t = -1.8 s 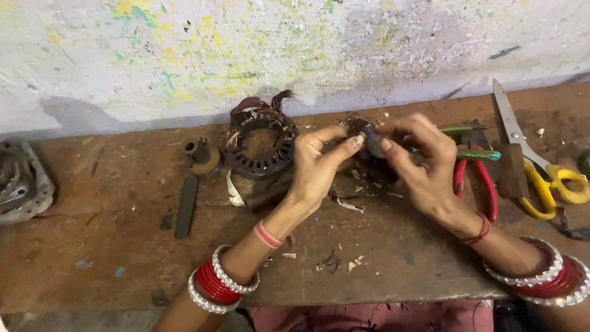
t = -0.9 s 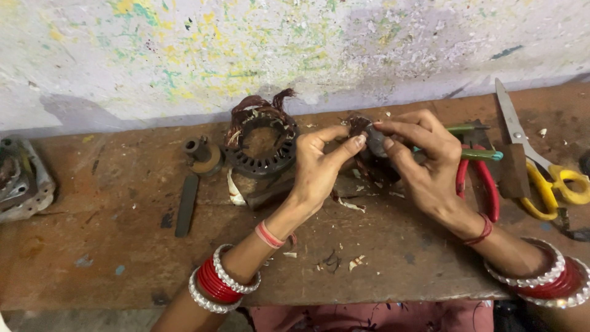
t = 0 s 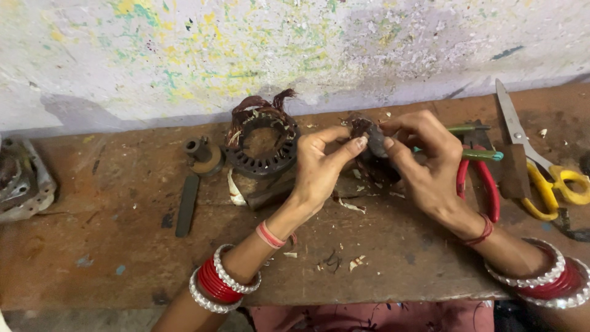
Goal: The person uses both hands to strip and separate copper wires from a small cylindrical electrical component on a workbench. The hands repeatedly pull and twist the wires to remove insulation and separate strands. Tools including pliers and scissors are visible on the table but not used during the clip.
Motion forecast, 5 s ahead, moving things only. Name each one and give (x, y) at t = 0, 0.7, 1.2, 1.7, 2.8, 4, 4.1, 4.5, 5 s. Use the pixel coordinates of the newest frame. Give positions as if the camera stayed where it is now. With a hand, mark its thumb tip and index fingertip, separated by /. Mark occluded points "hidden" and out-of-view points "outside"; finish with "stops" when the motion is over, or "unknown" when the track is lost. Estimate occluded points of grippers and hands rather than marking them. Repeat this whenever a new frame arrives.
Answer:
left hand: (362, 144)/(364, 135) (364, 145)/(366, 135) (361, 144)/(364, 134) (355, 140)/(356, 131) (359, 143)/(362, 136) (363, 146)/(366, 139) (346, 133)/(353, 134) (365, 148)/(366, 140) (364, 145)/(364, 138)
right hand: (390, 138)/(388, 125) (379, 145)/(381, 140) (387, 138)/(385, 116) (379, 145)/(376, 130) (386, 141)/(386, 117) (375, 147)/(382, 137) (377, 148)/(384, 138) (391, 140)/(390, 121) (387, 140)/(378, 120)

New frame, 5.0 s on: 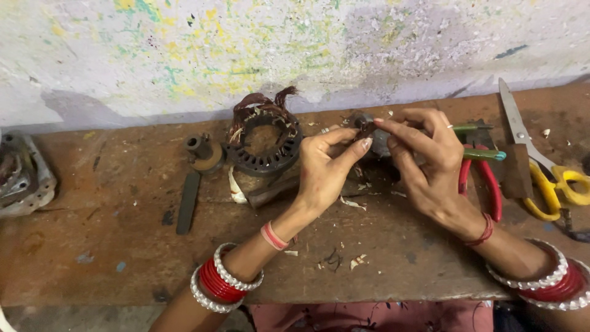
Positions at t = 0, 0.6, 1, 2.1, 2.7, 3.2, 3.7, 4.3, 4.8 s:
copper wire bundle: (366, 132) (364, 128) (364, 128) (375, 137) (375, 137) (375, 138) (377, 140) (374, 137) (373, 136)
left hand: (367, 143)/(368, 136) (365, 143)/(366, 134) (364, 142)/(366, 134) (373, 151)/(371, 137) (374, 152)/(375, 140) (375, 153)/(374, 141) (377, 154)/(376, 141) (374, 150)/(375, 138) (373, 150)/(373, 140)
right hand: (392, 138)/(382, 118) (395, 136)/(391, 118) (392, 137)/(386, 120) (386, 141)/(383, 134) stops

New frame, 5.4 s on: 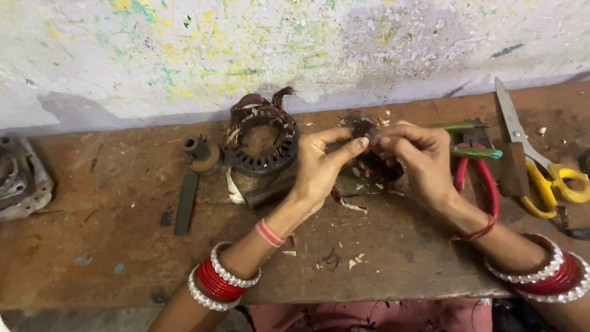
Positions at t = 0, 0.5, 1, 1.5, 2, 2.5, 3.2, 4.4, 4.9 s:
copper wire bundle: (361, 131) (361, 129) (364, 132) (369, 140) (370, 132) (354, 130) (357, 133) (363, 137) (340, 120)
left hand: (363, 145)/(364, 134) (363, 143)/(364, 134) (364, 143)/(368, 141) (359, 139)/(366, 144) (364, 145)/(369, 142) (353, 142)/(358, 135) (358, 146)/(360, 138) (364, 149)/(367, 138) (339, 132)/(343, 125)
right hand: (389, 142)/(379, 141) (373, 148)/(379, 129) (374, 148)/(377, 139) (374, 148)/(381, 138) (378, 145)/(389, 134) (382, 144)/(383, 125) (378, 149)/(374, 124) (379, 146)/(381, 134) (380, 145)/(387, 136)

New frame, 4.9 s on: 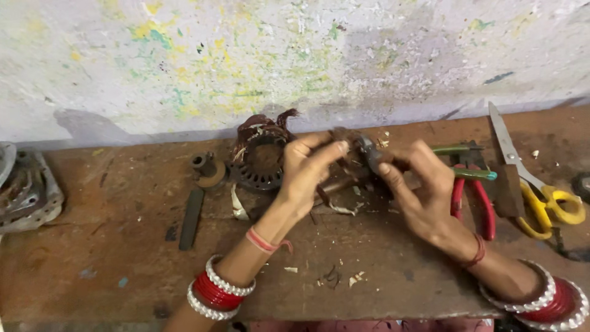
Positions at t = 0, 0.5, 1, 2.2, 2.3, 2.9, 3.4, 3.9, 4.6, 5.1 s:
copper wire bundle: (342, 138) (365, 155) (366, 155) (368, 156) (363, 153) (366, 156) (371, 157) (362, 154) (374, 165) (365, 154)
left hand: (341, 150)/(345, 144) (366, 168)/(370, 157) (364, 168)/(369, 158) (366, 169)/(371, 158) (359, 166)/(364, 156) (366, 169)/(368, 160) (368, 170)/(372, 168) (362, 164)/(368, 160) (371, 173)/(376, 163) (360, 165)/(366, 159)
right hand: (381, 163)/(387, 155) (385, 160)/(385, 152) (393, 160)/(382, 155) (385, 163)/(377, 165) (383, 167)/(374, 167) (381, 164)/(378, 158) (387, 157)/(379, 159) (392, 154)/(381, 152) (385, 153)/(378, 159) (377, 161)/(379, 139)

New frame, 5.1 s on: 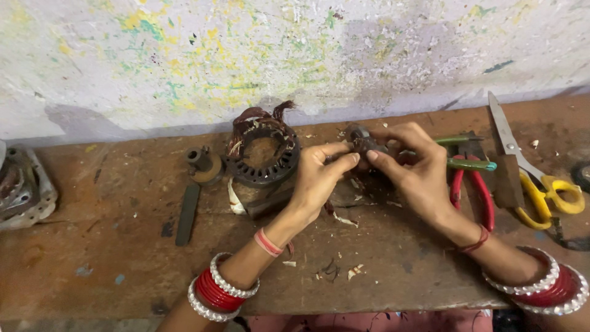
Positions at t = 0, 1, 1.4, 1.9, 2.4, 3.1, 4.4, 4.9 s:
left hand: (355, 159)/(361, 153) (353, 156)/(353, 141) (357, 164)/(357, 147) (362, 162)/(362, 148) (354, 153)/(357, 146) (374, 159)/(350, 122) (333, 215)/(321, 187) (334, 241)/(326, 214)
right hand: (372, 154)/(373, 131) (372, 155)/(373, 138) (371, 158)/(376, 141) (376, 153)/(379, 147) (367, 158)/(375, 144) (370, 154)/(370, 153) stops

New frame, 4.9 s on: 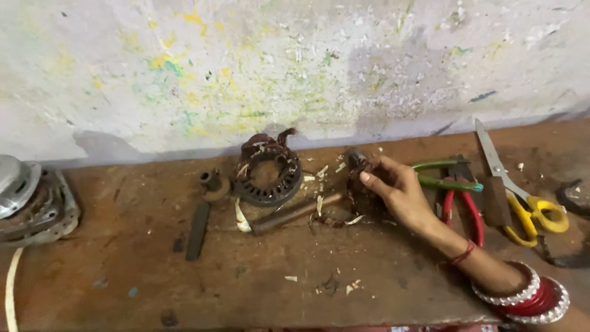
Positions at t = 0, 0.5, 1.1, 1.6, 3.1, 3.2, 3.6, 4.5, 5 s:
copper wire bundle: (361, 168) (358, 169) (349, 166) (354, 170) (343, 169) stops
left hand: (325, 253)/(319, 230) (348, 202)/(346, 183) (346, 174)/(350, 174) (352, 181)/(357, 175) (343, 175)/(346, 176) stops
right hand: (363, 176)/(361, 175) (360, 176)/(359, 175) (374, 166)/(365, 166) (366, 171)/(363, 175) (361, 181)/(358, 167) (361, 182)/(357, 169) (360, 181)/(358, 169) (356, 187)/(350, 170) (356, 186)/(353, 166)

